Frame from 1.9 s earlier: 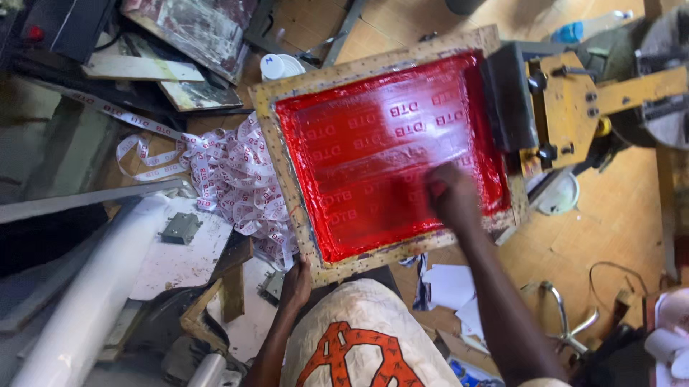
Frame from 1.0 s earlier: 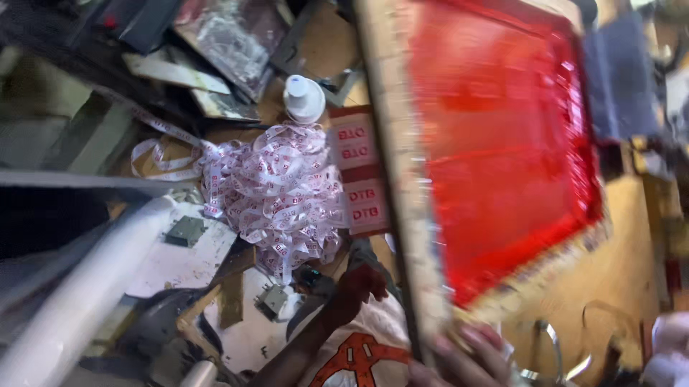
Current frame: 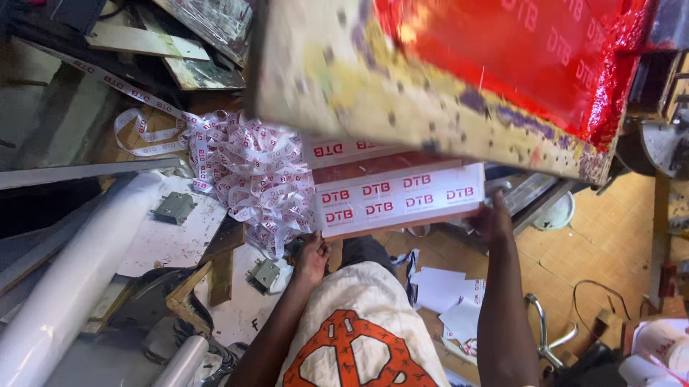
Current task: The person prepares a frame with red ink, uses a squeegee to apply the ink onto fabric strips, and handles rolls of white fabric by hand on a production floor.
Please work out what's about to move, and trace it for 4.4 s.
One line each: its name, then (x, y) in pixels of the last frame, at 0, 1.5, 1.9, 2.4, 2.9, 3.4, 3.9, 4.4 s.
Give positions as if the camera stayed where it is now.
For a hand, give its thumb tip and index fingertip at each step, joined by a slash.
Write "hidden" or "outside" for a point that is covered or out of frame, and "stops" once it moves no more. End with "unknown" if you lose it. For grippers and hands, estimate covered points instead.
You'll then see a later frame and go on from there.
white satin ribbon with red DTB print: (398, 207) (323, 228) (324, 221) (324, 219) (329, 214) (385, 214) (398, 209) (398, 209)
left hand: (319, 229)/(320, 231) (165, 248)/(166, 248) (165, 246)/(167, 247) (169, 246)/(171, 246) (196, 238)/(189, 235) (345, 243)/(345, 220) (300, 195)/(316, 202) (318, 206)/(318, 209)
right hand: (495, 189)/(479, 197) (481, 188)/(482, 188) (480, 184)/(482, 183) (481, 183)/(483, 185) (481, 184)/(490, 192) (434, 214)/(431, 206) (487, 165)/(464, 171) (505, 169)/(506, 161)

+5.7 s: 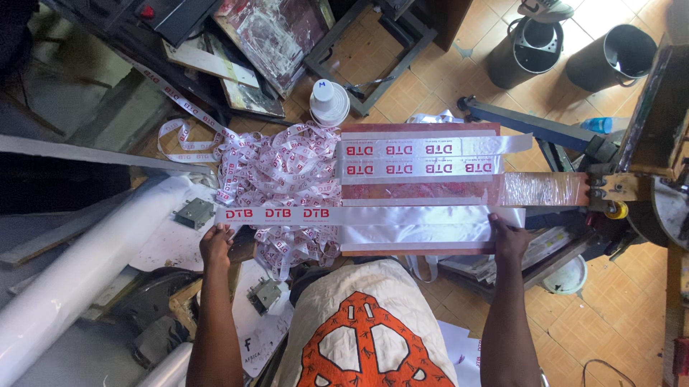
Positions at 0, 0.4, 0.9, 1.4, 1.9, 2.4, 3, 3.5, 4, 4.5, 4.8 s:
white satin ribbon with red DTB print: (361, 215) (359, 216) (358, 215) (407, 212) (415, 208) stops
white satin ribbon with red DTB print: (418, 168) (418, 168) (418, 168) (418, 168) (418, 168) (416, 166) (420, 166) (371, 180) (371, 178) (347, 179) (348, 180)
left hand: (222, 221)/(225, 222) (223, 222)/(227, 223) (231, 220)/(231, 222) (370, 242)/(369, 218) (337, 176)/(340, 181) (337, 174)/(336, 176) (332, 193)/(331, 180) (233, 212)/(233, 200) (197, 198)/(199, 198) (178, 199)/(181, 198) (180, 199)/(185, 198)
right hand: (487, 212)/(496, 219) (486, 211)/(496, 217) (488, 213)/(497, 221) (409, 226)/(418, 209) (488, 193)/(488, 192) (480, 196)/(479, 197) (505, 190)/(472, 176) (476, 165)/(452, 165) (532, 172)/(534, 174) (488, 175)/(501, 176) (488, 173)/(501, 174)

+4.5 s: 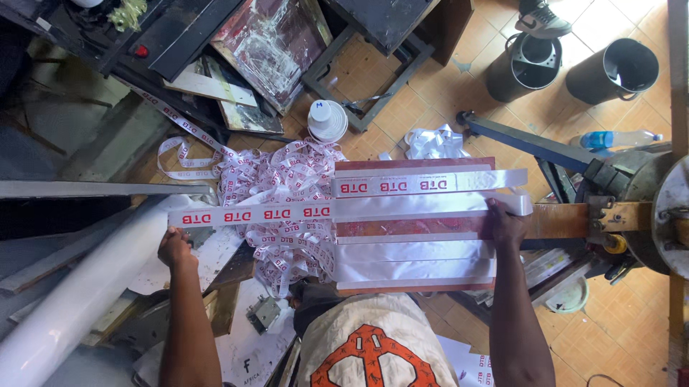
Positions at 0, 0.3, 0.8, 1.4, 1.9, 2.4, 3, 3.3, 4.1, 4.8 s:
white satin ribbon with red DTB print: (344, 210) (345, 211) (348, 208) (346, 211) (346, 212) (347, 212) (393, 207) (396, 212) stops
white satin ribbon with red DTB print: (415, 185) (415, 185) (415, 185) (415, 185) (415, 185) (415, 185) (415, 185) (410, 184) (425, 190) (355, 200)
left hand: (176, 227)/(179, 227) (179, 229)/(183, 228) (182, 226)/(189, 227) (184, 227)/(190, 226) (182, 229)/(188, 226) (193, 221)/(194, 221) (342, 211)/(337, 203) (313, 186)/(331, 196) (361, 201)/(360, 204) (247, 213)/(249, 214)
right hand: (487, 203)/(500, 203) (487, 201)/(500, 201) (486, 203)/(502, 203) (490, 202)/(507, 201) (491, 202)/(505, 202) (490, 201)/(508, 204) (442, 223)/(447, 208) (463, 214)/(462, 208) (488, 204)/(440, 206) (445, 200)/(449, 197)

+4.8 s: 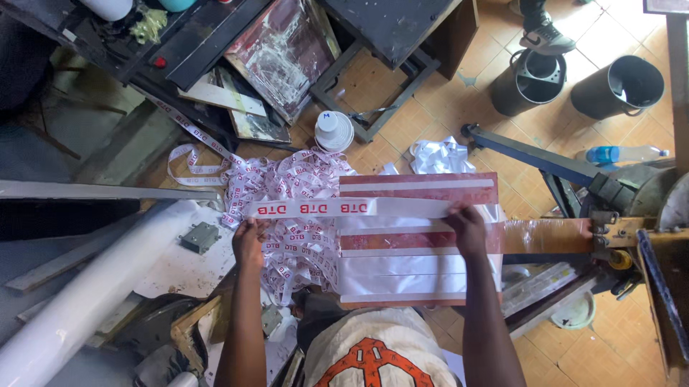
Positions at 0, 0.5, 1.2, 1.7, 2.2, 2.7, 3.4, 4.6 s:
white satin ribbon with red DTB print: (361, 207) (341, 210) (329, 206) (331, 206) (334, 206) (336, 205) stops
left hand: (253, 217)/(255, 219) (239, 219)/(243, 218) (230, 213)/(236, 215) (234, 213)/(238, 213) (237, 212)/(241, 212) (239, 213)/(242, 213) stops
right hand: (449, 210)/(453, 206) (418, 217)/(428, 216) (402, 200)/(419, 203) (394, 206)/(415, 207) (398, 206)/(413, 212) (406, 198)/(418, 203) (410, 197)/(417, 204) (412, 195)/(423, 200)

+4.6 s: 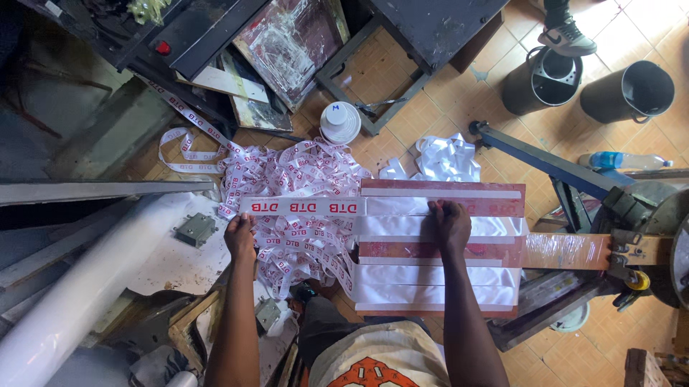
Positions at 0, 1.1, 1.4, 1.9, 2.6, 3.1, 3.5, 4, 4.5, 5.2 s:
white satin ribbon with red DTB print: (353, 206) (361, 203) (395, 205) stops
left hand: (245, 214)/(250, 215) (292, 213)/(279, 206) (395, 243)/(386, 210) (393, 245)/(380, 208) (406, 279)/(402, 248) outside outside outside outside outside
right hand: (431, 203)/(441, 209) (423, 209)/(435, 213) (370, 240)/(380, 214) (387, 234)/(416, 204) (386, 339)/(383, 318) outside outside outside outside outside

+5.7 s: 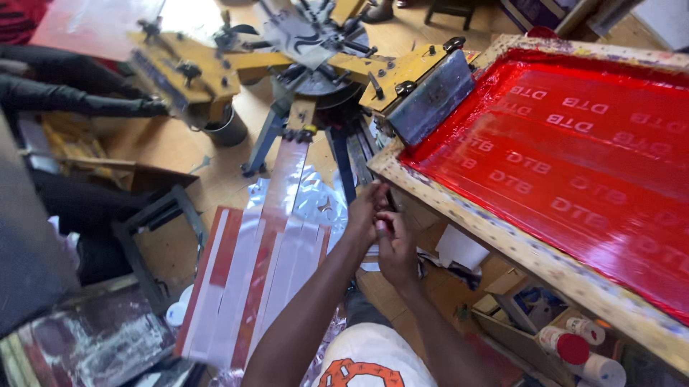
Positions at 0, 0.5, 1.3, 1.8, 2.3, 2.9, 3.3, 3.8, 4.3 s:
wooden screen frame with red ink: (560, 161) (539, 267) (334, 289) (229, 300) (252, 284) (273, 275) (282, 266) (290, 248) (290, 242)
grey squeegee: (431, 99) (431, 99) (431, 99) (431, 99) (431, 99) (274, 180) (289, 168) (330, 177) (314, 261)
left hand: (377, 181)/(383, 184) (323, 348)/(336, 340) outside outside outside outside (333, 384)/(324, 382) (351, 365)/(335, 361) (349, 363)/(336, 356)
right hand: (381, 220)/(377, 213) outside unknown

